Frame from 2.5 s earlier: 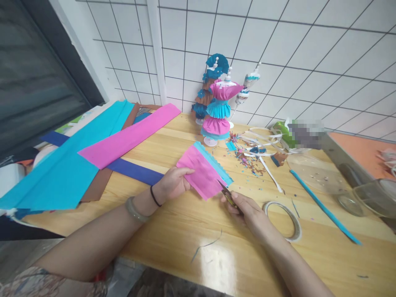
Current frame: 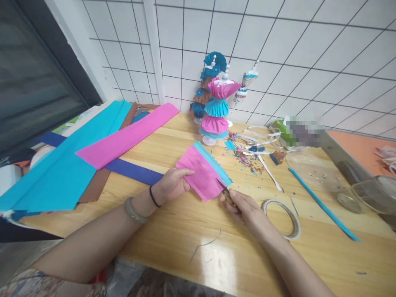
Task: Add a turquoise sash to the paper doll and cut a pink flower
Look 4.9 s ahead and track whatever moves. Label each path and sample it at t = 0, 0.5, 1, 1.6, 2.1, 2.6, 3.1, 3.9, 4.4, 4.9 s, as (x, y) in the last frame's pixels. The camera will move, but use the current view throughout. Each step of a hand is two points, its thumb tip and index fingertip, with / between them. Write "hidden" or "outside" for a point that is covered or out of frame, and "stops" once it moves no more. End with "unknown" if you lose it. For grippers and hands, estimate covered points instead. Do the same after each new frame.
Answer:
pink crepe paper piece: (200, 175) (201, 175) (202, 178) (203, 179) (203, 179) (203, 180) stops
left hand: (196, 172)/(202, 169) (196, 172)/(199, 169) (198, 174)/(202, 171) (199, 175)/(209, 166) (199, 175)/(208, 166) (199, 176)/(207, 167) (201, 177)/(209, 169) stops
right hand: (229, 190)/(220, 202) (229, 190)/(220, 201) (228, 189)/(223, 205) (227, 190)/(223, 205) (227, 190)/(226, 206) (228, 189)/(230, 201) (228, 188)/(224, 187) (227, 188)/(224, 183) (227, 189)/(225, 186) (228, 188)/(225, 183)

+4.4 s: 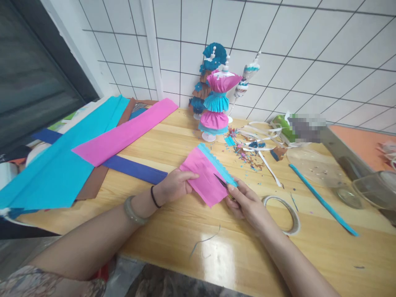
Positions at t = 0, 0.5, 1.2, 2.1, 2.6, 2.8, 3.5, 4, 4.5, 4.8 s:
pink crepe paper piece: (204, 179) (204, 178) (201, 172) (201, 177) (206, 181) (207, 183) (208, 185) stops
left hand: (201, 176)/(209, 166) (201, 175)/(209, 165) (198, 170)/(205, 163) (203, 174)/(207, 162) (208, 186)/(208, 167) (210, 189)/(211, 169) (212, 192)/(214, 176) (213, 194)/(214, 178) (213, 195)/(214, 177) (211, 188)/(212, 176)
right hand: (226, 185)/(225, 183) (227, 185)/(224, 179) (226, 185)/(221, 180) (225, 185)/(230, 207) (224, 185)/(229, 208) (223, 185)/(227, 206) (223, 185)/(226, 203) stops

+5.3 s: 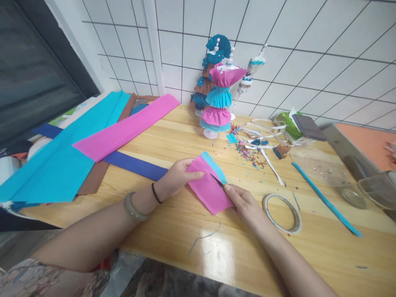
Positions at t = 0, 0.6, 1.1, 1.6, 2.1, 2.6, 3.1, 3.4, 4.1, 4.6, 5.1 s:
pink crepe paper piece: (209, 187) (211, 195) (212, 194) (211, 195) (212, 193) (212, 195) (213, 199) (214, 199) (214, 202) (214, 204) (214, 205)
left hand: (207, 175)/(208, 169) (210, 181)/(210, 176) (210, 182)/(211, 176) (211, 182)/(212, 176) (204, 171)/(200, 165) (208, 182)/(211, 170) (210, 186)/(213, 172) (210, 187)/(213, 172) (211, 190)/(216, 174) (212, 193)/(217, 177) (212, 196)/(218, 178)

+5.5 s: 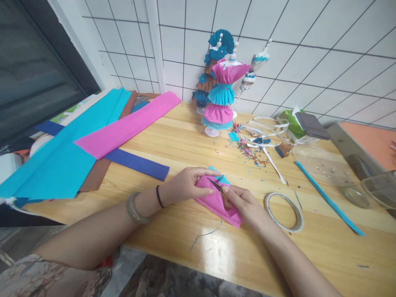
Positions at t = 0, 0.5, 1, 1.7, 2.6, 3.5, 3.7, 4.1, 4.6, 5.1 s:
pink crepe paper piece: (215, 203) (216, 202) (216, 203) (216, 203) (217, 195) (218, 214) (218, 216) (217, 228) (216, 227) (217, 199)
thread snips: (219, 188) (219, 189) (219, 190) (222, 188) (250, 173) (248, 173) (247, 173) (241, 175) (275, 166) (247, 172)
turquoise and pink paper strip: hidden hidden hidden (217, 166) (218, 166) (221, 167) (224, 170) (220, 179) (257, 155) (260, 157)
left hand: (215, 195)/(221, 176) (215, 196)/(223, 176) (217, 199)/(223, 177) (213, 190)/(214, 161) (211, 183)/(211, 157) (211, 201)/(221, 164) (212, 206)/(225, 169) (215, 221)/(232, 180) (212, 219)/(230, 186) (211, 187)/(209, 153)
right hand: (221, 186)/(229, 203) (221, 187)/(229, 203) (219, 186)/(228, 204) (225, 185)/(226, 200) (238, 176)/(236, 175) (244, 176)/(233, 171) (240, 177)/(232, 172) (229, 184)/(238, 192) (261, 170)/(266, 176) (234, 181)/(235, 173)

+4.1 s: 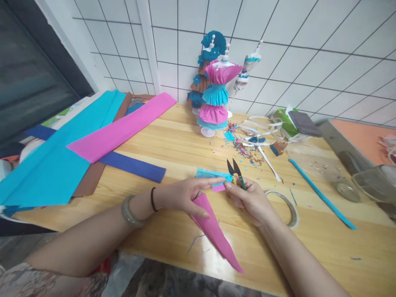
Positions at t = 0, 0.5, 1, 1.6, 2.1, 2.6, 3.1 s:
pink crepe paper piece: (213, 229) (214, 228) (213, 199) (213, 181) (207, 191) (197, 192) (194, 191)
thread snips: (236, 174) (270, 165) (243, 172) (234, 176) (241, 173) (231, 176) (232, 184)
turquoise and pink paper strip: (217, 179) (251, 154) (254, 157) stops
left hand: (211, 221)/(228, 180) (209, 219)/(226, 186) (207, 188)/(205, 154) (211, 181)/(214, 172) (210, 182)/(215, 181) (208, 180)/(211, 177) (206, 180)/(206, 177)
right hand: (226, 184)/(234, 191) (256, 169)/(261, 174) (230, 180)/(231, 172) (220, 185)/(223, 172) (224, 182)/(229, 167) (225, 181)/(220, 177) (235, 180)/(224, 192)

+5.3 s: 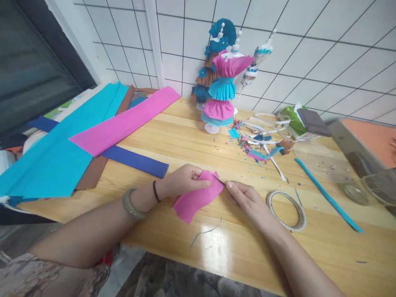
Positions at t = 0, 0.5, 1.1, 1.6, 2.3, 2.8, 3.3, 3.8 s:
pink crepe paper piece: (198, 196) (198, 197) (198, 198) (198, 199) (199, 200) (204, 194) (202, 215) (222, 179)
thread snips: (223, 183) (222, 183) (221, 183) (221, 184) (222, 181) (244, 173) (247, 178) (247, 178)
right hand: (225, 183)/(235, 199) (225, 183)/(234, 200) (224, 182)/(230, 199) (223, 183)/(230, 200) (227, 180)/(227, 196) (245, 177)/(246, 169) (217, 194)/(211, 190) (240, 173)/(237, 177)

